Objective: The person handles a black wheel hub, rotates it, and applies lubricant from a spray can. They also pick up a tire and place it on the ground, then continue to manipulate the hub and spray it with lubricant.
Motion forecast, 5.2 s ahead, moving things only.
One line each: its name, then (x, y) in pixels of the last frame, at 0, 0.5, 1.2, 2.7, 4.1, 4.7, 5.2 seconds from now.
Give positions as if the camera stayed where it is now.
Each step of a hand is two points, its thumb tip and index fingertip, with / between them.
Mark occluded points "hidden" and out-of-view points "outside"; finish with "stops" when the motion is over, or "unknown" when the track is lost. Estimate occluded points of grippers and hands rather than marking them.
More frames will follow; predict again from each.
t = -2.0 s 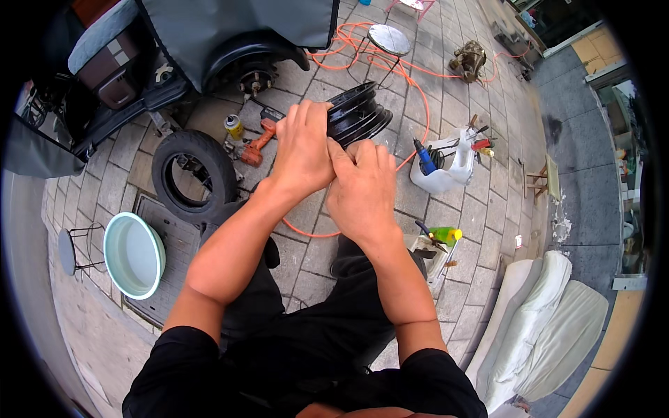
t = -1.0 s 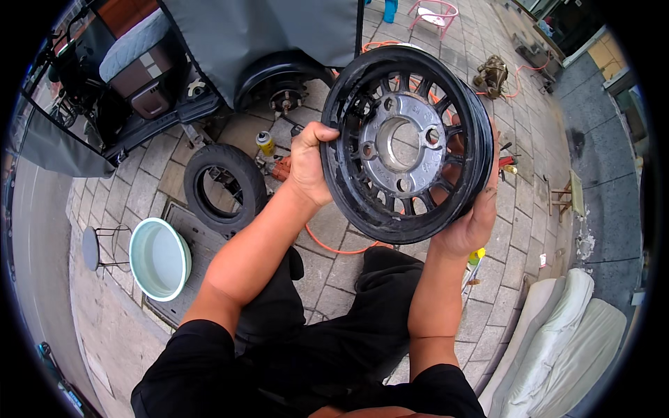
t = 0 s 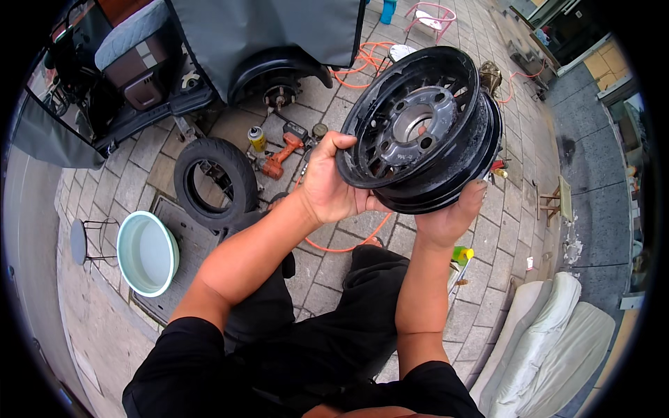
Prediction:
black wheel hub: (419, 130) (418, 129) (397, 109) (378, 118) (372, 180) (388, 153) (405, 159)
yellow rotary grinder tool: (468, 254) (468, 254) (468, 254) (468, 254) (468, 254) (465, 254) (475, 272)
left hand: (350, 135)/(401, 147) (351, 135)/(402, 144) (348, 134)/(356, 117) (347, 142)/(347, 139) (318, 152)/(322, 108) (362, 139)/(354, 105) (369, 152)/(355, 114)
right hand: (483, 184)/(458, 135) (484, 178)/(458, 134) (416, 159)/(468, 126) (411, 162)/(450, 113) (413, 201)/(427, 144) (471, 249)/(477, 256) (477, 296)/(470, 284)

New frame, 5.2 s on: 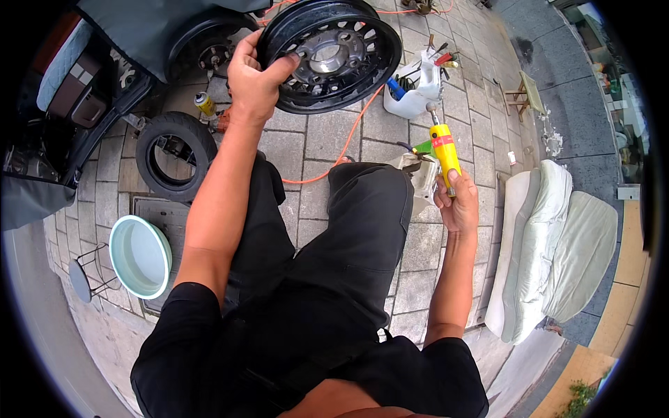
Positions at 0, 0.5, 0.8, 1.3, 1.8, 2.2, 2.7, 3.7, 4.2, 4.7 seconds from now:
black wheel hub: (328, 54) (299, 71) (300, 70) (301, 68) (304, 73) (304, 77) (305, 76) (307, 78) (305, 86) (308, 84)
yellow rotary grinder tool: (445, 152) (350, 153) (342, 149) (333, 144) (331, 143) (333, 143) (332, 145) (360, 156) (465, 149) (440, 146)
left hand: (290, 57)/(270, 33) (266, 77)/(246, 54) (272, 78)/(249, 53) (275, 78)/(250, 53) (289, 82)/(261, 53) (297, 84)/(269, 54) (298, 84)/(269, 54) (292, 84)/(262, 55) (282, 83)/(259, 56) (287, 83)/(265, 55)
right hand: (456, 173)/(445, 165) (354, 172)/(361, 153) (346, 167)/(354, 147) (339, 160)/(345, 147) (355, 143)/(342, 150) (365, 137)/(338, 147) (367, 140)/(337, 150) (393, 159)/(368, 163) (470, 149)/(471, 154) (445, 141)/(450, 144)

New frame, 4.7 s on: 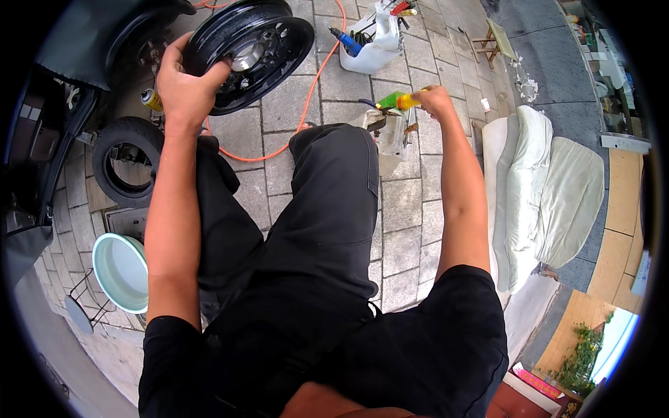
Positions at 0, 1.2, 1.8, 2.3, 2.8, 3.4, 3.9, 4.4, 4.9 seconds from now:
black wheel hub: (248, 55) (238, 29) (221, 28) (219, 30) (298, 23) (316, 55) (290, 63) (270, 83) (266, 88)
left hand: (223, 59)/(197, 35) (182, 74)/(158, 36) (155, 67)/(160, 47) (158, 61)/(166, 49) (240, 39)/(256, 43) (303, 45)/(300, 54) (271, 47)/(285, 62) (243, 45)/(264, 57) (231, 50)/(256, 56)
right hand: (414, 95)/(421, 98) (322, 17)/(292, 6) (322, 16)/(287, 11) (312, 21)/(284, 19) (382, 24)/(361, 26) (355, 29)/(333, 30) (307, 33)/(294, 37) (285, 37)/(273, 56) (278, 41)/(270, 62)

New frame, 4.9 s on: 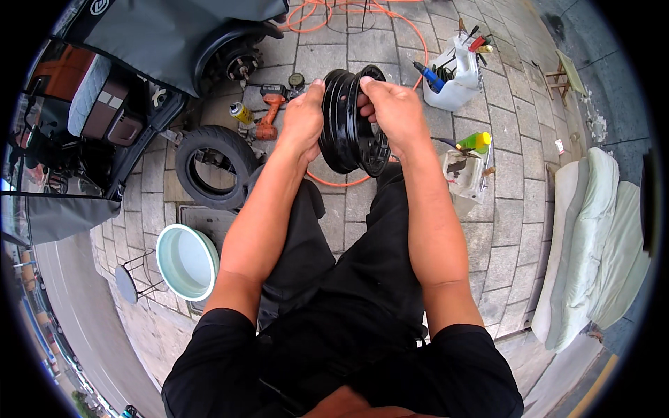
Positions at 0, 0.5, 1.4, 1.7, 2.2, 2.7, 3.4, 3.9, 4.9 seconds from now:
black wheel hub: (352, 121) (341, 108) (334, 108) (327, 99) (335, 113) (333, 107) (363, 137) (341, 126) (335, 123)
left hand: (319, 81)/(343, 89) (311, 81)/(337, 90) (303, 70)/(339, 89) (306, 72)/(336, 97) (299, 70)/(332, 100) (295, 67)/(335, 90) (346, 173)/(338, 109) (336, 149)/(321, 109) (332, 149)/(314, 107)
right hand: (364, 78)/(356, 97) (356, 83)/(349, 97) (369, 112)/(337, 90) (359, 115)/(340, 86) (376, 109)/(327, 89) (366, 94)/(366, 76) (391, 128)/(376, 114) (397, 149)/(371, 125) (374, 152)/(347, 123)

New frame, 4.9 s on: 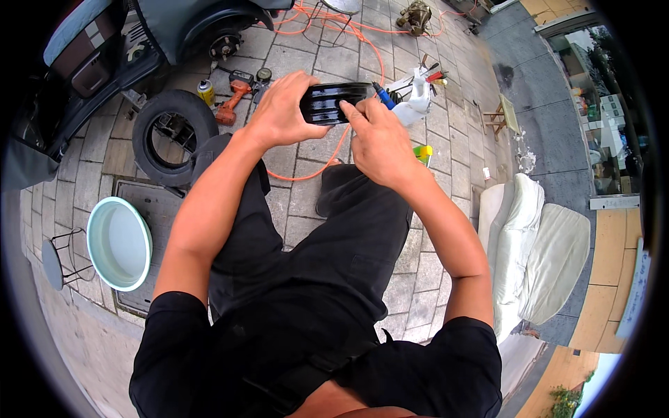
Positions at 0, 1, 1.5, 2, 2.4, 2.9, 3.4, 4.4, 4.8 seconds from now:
black wheel hub: (334, 103) (342, 88) (356, 87) (362, 84) (373, 93) (375, 108) (374, 118) (352, 86) (361, 99)
left hand: (324, 125)/(319, 87) (335, 112)/(318, 79) (343, 118)/(325, 77) (342, 119)/(328, 75) (346, 129)/(338, 87) (354, 136)/(345, 99) (339, 140)/(342, 100) (339, 132)/(348, 96) (343, 124)/(343, 90)
right hand: (362, 133)/(347, 105) (379, 126)/(374, 106) (361, 117)/(351, 102) (371, 117)/(353, 88) (370, 137)/(352, 97) (349, 146)/(365, 101) (386, 158)/(364, 124) (365, 129)/(361, 134) (365, 123)/(359, 135)

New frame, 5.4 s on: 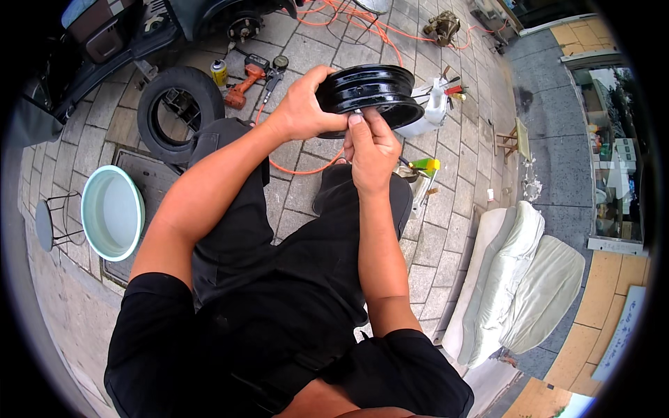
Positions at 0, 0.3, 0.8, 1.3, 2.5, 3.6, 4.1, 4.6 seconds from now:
black wheel hub: (369, 98) (372, 99) (373, 99) (340, 85) (200, 37) (195, 63) (196, 68) (193, 56)
yellow spray can: (218, 72) (218, 72) (218, 72) (218, 72) (218, 72) (218, 72) (227, 66) (239, 58)
left hand: (347, 120)/(341, 80) (346, 113)/(343, 82) (350, 121)/(345, 85) (334, 110)/(320, 78) (180, 47)/(190, 19) (179, 71)/(182, 49) (181, 73)/(182, 51) (217, 72)/(211, 65)
right hand: (357, 116)/(351, 107) (352, 115)/(352, 98) (360, 118)/(355, 95) (376, 106)/(376, 115) (331, 140)/(331, 124) (316, 141)/(315, 126) (314, 142)/(312, 126) (321, 142)/(318, 126)

